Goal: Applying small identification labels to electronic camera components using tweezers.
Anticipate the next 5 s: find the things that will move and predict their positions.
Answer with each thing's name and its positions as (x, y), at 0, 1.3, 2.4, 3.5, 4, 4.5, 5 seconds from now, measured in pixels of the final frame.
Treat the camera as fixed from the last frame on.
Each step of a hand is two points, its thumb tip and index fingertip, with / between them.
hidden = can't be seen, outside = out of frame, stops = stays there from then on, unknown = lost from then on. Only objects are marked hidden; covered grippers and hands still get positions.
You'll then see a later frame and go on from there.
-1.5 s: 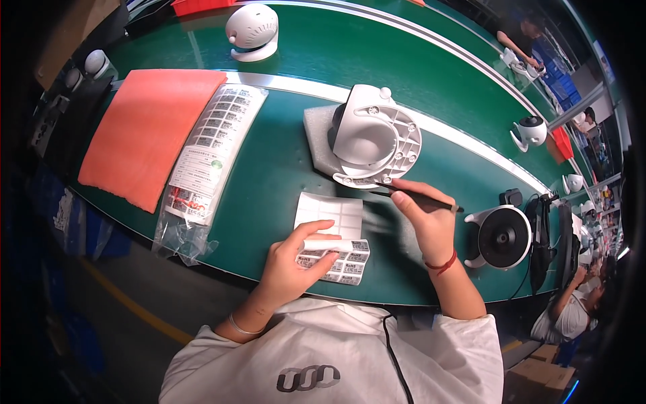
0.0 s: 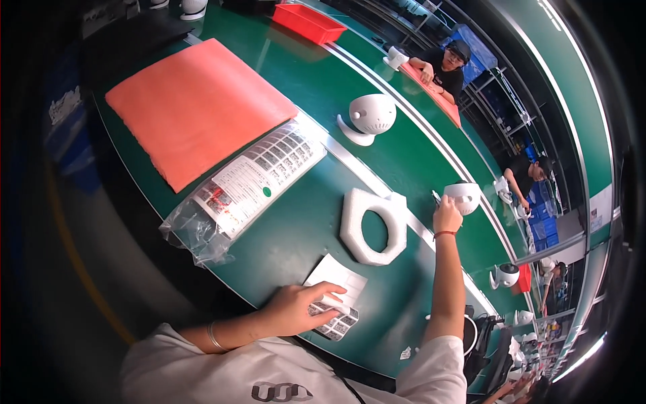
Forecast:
black tweezers: (437, 199) (453, 212) (382, 314) (400, 318) (391, 307) (391, 299) (396, 303)
sheet of small labels: (333, 298) (332, 298) (340, 288) (337, 273) (319, 279) (319, 279) (332, 266)
white round camera with stand: (462, 198) (491, 250) stops
white round camera with stand: (369, 117) (419, 182) (400, 231) stops
left hand: (337, 313)/(341, 291) (331, 312)/(336, 284) (336, 295)/(333, 277) (336, 280)/(340, 256) (318, 299)/(323, 276) (321, 301)/(326, 280) (340, 285)/(369, 247)
right hand: (439, 203)/(443, 200) (426, 211)/(435, 201) (360, 310)/(360, 298) (383, 313)/(391, 300) (386, 302)/(387, 287) (386, 293)/(385, 280) (390, 292)/(392, 285)

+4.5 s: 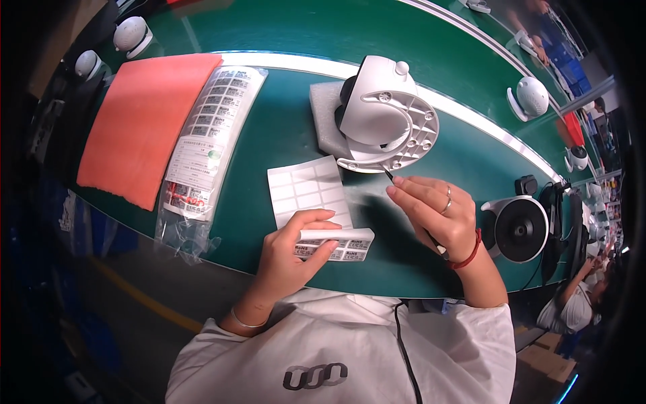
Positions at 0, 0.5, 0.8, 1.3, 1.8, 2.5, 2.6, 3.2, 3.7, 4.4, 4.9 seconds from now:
black tweezers: (416, 213) (428, 213) (437, 211) (427, 221) (422, 215) (441, 186) (438, 185) (540, 200) (460, 60) (417, 77) (498, 271)
sheet of small labels: (319, 217) (319, 200) (326, 193) (328, 194) (328, 195) (329, 196) (328, 197) (310, 212) (316, 227) stops
white round camera with stand: (386, 114) (386, 114) (386, 114) (386, 114) (386, 114) (386, 114) (386, 114) (386, 114) (398, 71) (453, 47) (453, 47)
left hand: (334, 241)/(328, 216) (345, 217)/(352, 156) (355, 195)/(370, 143) (354, 199)/(369, 149) (355, 202)/(369, 150) (356, 203)/(368, 151) (357, 203)/(369, 151) (350, 232)/(336, 159) (353, 254)/(347, 206) (343, 253)/(336, 211) (332, 251)/(328, 207)
right hand: (408, 205)/(397, 190) (417, 199)/(412, 192) (428, 197)/(424, 195) (420, 213)/(407, 197) (414, 208)/(401, 191) (415, 188)/(413, 174) (417, 185)/(416, 172) (511, 171)/(499, 140) (420, 73)/(448, 65) (414, 84)/(420, 77) (499, 270)/(501, 263)

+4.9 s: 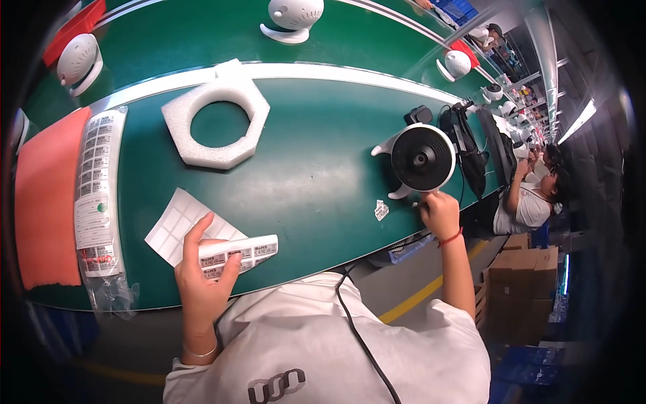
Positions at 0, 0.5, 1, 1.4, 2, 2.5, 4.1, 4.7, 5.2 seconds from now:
black tweezers: (421, 205) (405, 156) (281, 87) (305, 242) (317, 223) (332, 198) (285, 183) (272, 190) (324, 81)
sheet of small labels: (212, 242) (210, 241) (211, 233) (232, 242) (248, 242) (241, 224) hidden (228, 222) (229, 225)
white round camera with stand: (419, 159) (393, 103) (227, 104) stops
left hand: (234, 255)/(210, 215) (242, 254)/(216, 215) (233, 246)/(204, 214) (229, 243)/(225, 242) (236, 247)/(234, 243) (239, 231)/(232, 212) unknown
right hand: (421, 204)/(420, 197) (397, 141)/(400, 131) (263, 106)/(258, 81) (266, 256)/(244, 217) (278, 232)/(282, 221) (313, 229)/(302, 197) (281, 179)/(257, 174) (264, 180)/(245, 173) (303, 96)/(285, 74)

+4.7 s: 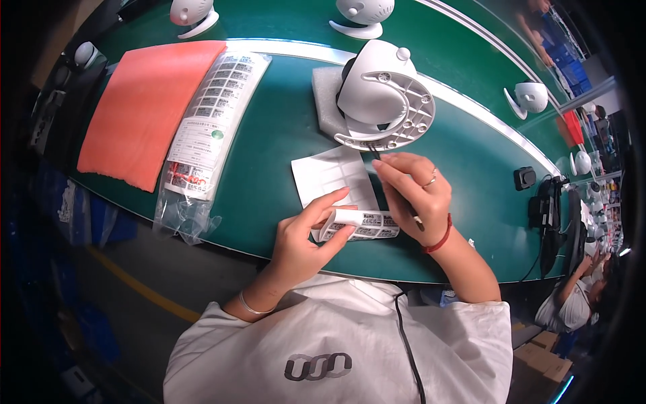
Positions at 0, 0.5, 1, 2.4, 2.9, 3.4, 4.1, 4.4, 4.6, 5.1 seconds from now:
black tweezers: (398, 189) (479, 115) (474, 77) (449, 113) (396, 229) (470, 201) (418, 223) (437, 215) (436, 209) (411, 186)
white round camera with stand: (384, 96) (384, 96) (465, 60) (561, 129) stops
white round camera with stand: (363, 14) (363, 14) (363, 14) (385, 89) (378, 94) stops
left hand: (350, 229)/(346, 190) (352, 227)/(349, 193) (354, 228)/(351, 196) (351, 226)/(347, 196) (336, 216)/(330, 204) (339, 215)/(334, 210) (340, 209)/(324, 188) (342, 216)/(323, 185) (345, 226)/(327, 192) (348, 229)/(332, 193)
right hand: (391, 177)/(383, 164) (459, 120)/(449, 94) (458, 79)/(477, 84) (423, 116)/(427, 96) (372, 225)/(381, 202) (484, 190)/(435, 183) (386, 223)/(382, 204) (399, 209)/(396, 199) (413, 194)/(410, 181) (397, 170)/(390, 161)

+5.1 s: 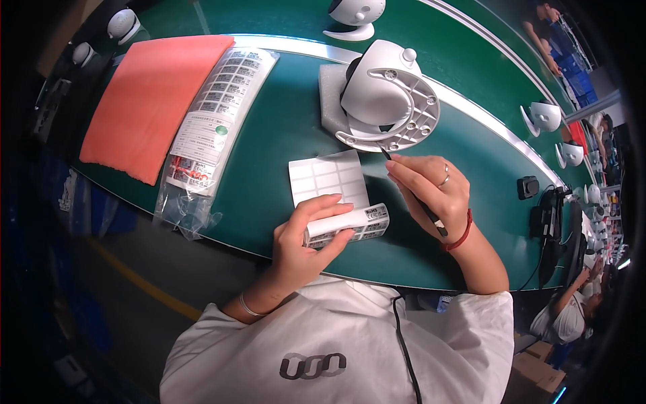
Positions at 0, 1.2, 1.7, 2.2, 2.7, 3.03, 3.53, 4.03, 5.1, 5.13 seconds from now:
black tweezers: (416, 193) (499, 119) (431, 93) (490, 102) (461, 78) (441, 64) (458, 109) (475, 133) (441, 210) (444, 210)
sheet of small labels: (336, 204) (338, 207) (341, 205) (340, 203) (340, 204) (341, 205) (340, 204) (342, 199) (352, 206) (353, 207)
white round camera with stand: (389, 97) (389, 97) (411, 100) (530, 98) (573, 133) stops
white round camera with stand: (355, 16) (355, 16) (355, 16) (355, 16) (355, 16) (459, 33) (425, 63) (388, 92) stops
left hand: (349, 232)/(336, 196) (354, 233)/(345, 202) (352, 231)/(343, 203) (345, 229)/(336, 203) (350, 225)/(342, 204) (353, 227)/(347, 206) (353, 229)/(347, 202) (340, 200)/(319, 171) (359, 194)/(331, 144) (360, 194)/(330, 144)
right hand: (402, 175)/(396, 166) (470, 119)/(462, 87) (424, 108)/(437, 97) (498, 106)/(504, 106) (458, 87)/(446, 69) (452, 76)/(455, 66) (433, 111)/(441, 92) (418, 134)/(446, 89) (392, 196)/(399, 190) (392, 197)/(399, 190)

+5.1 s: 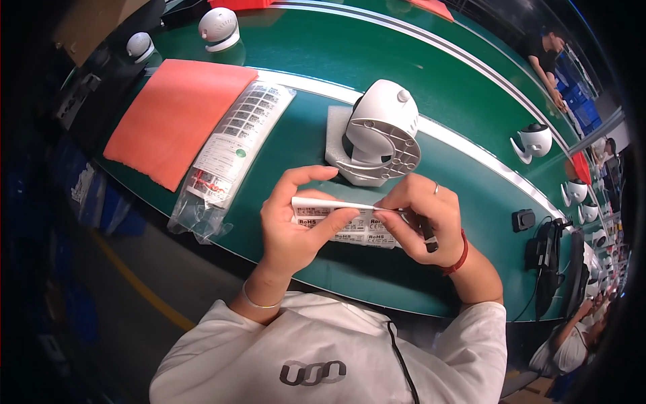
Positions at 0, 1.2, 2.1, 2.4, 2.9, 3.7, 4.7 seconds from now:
black tweezers: (423, 228) (438, 211) (385, 224) (384, 219) (405, 205) (435, 156) (432, 92)
sheet of small labels: (345, 222) (333, 205) (322, 224) stops
white round camera with stand: (382, 131) (382, 131) (382, 131) (382, 131) (382, 131) (382, 129) (474, 89)
left hand: (352, 213)/(330, 169) (338, 202)/(314, 161) (333, 250)/(327, 214) (333, 252)/(327, 217) (333, 251)/(326, 216) (339, 251)/(335, 219) (338, 252)/(335, 221)
right hand: (379, 216)/(384, 210) (408, 212)/(401, 189) (382, 213)/(374, 195) (381, 212)/(373, 192) (384, 195)/(384, 185) (426, 154)/(422, 135) (432, 96)/(437, 95)

